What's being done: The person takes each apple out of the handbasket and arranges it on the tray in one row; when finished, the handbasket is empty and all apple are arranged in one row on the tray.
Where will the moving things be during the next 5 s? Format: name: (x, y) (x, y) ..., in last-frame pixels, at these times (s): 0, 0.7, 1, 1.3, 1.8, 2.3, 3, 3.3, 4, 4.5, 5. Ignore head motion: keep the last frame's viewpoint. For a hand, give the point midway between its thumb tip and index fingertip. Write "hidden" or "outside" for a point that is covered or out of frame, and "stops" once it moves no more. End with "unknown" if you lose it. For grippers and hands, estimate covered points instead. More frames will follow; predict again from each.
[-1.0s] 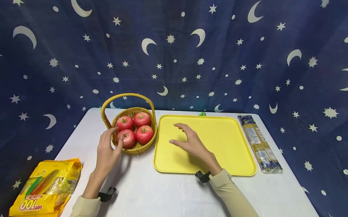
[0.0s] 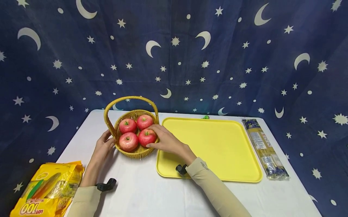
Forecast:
red apple: (147, 138) (146, 138) (146, 138) (145, 137) (149, 134) (158, 135) (172, 132) (173, 134) stops
right hand: (147, 138) (144, 139) (144, 138) (143, 137) (147, 134) (157, 135) (171, 132) stops

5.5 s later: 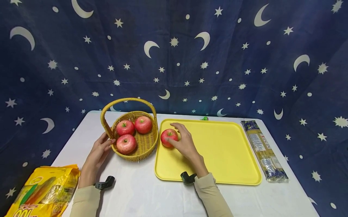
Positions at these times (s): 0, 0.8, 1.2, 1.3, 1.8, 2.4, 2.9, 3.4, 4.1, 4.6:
pale red apple: (126, 144) (126, 144) (126, 144) (126, 144) (126, 144) (125, 144) (127, 143) (134, 139) (150, 136) (168, 132)
right hand: (169, 132) (145, 137) (135, 139) (133, 140) (126, 142) (125, 144) (127, 142) (133, 138) (149, 136) (168, 132)

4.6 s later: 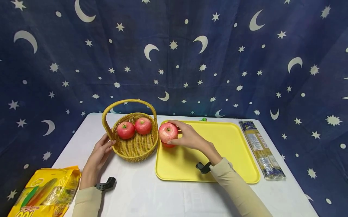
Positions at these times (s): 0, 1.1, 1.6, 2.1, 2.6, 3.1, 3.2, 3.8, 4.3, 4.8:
pale red apple: (169, 133) (190, 137) stops
right hand: (168, 133) (191, 137) (191, 139) (191, 139) (192, 134) (181, 130) (177, 130) (153, 134) (138, 132) (133, 126)

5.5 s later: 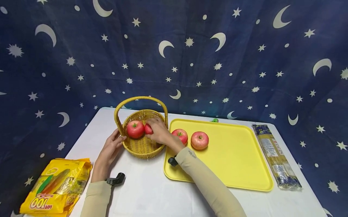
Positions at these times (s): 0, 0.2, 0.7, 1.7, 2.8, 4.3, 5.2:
red apple: (151, 128) (150, 131) (147, 139) (148, 138) (178, 139) (220, 133) (223, 141)
right hand: (146, 129) (145, 133) (145, 140) (147, 137) (178, 138) (223, 132) (224, 141)

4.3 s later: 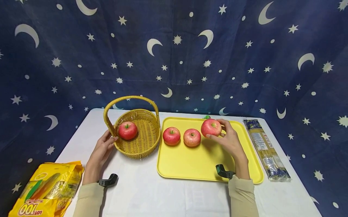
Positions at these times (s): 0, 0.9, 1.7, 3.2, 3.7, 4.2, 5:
red apple: (211, 129) (214, 138) stops
right hand: (214, 128) (216, 137) (217, 134) (171, 133) (147, 135) (135, 130) (127, 131)

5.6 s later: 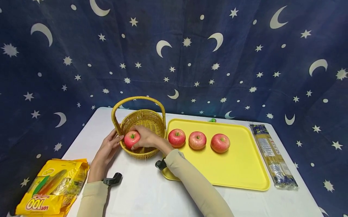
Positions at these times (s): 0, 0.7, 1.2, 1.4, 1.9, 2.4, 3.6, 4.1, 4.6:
red apple: (133, 140) (138, 140) (144, 139) (147, 141) (159, 144) (176, 144) (217, 145) (238, 143) (243, 145)
right hand: (131, 140) (136, 139) (141, 138) (145, 139) (158, 144) (174, 143) (218, 144) (241, 141) (246, 144)

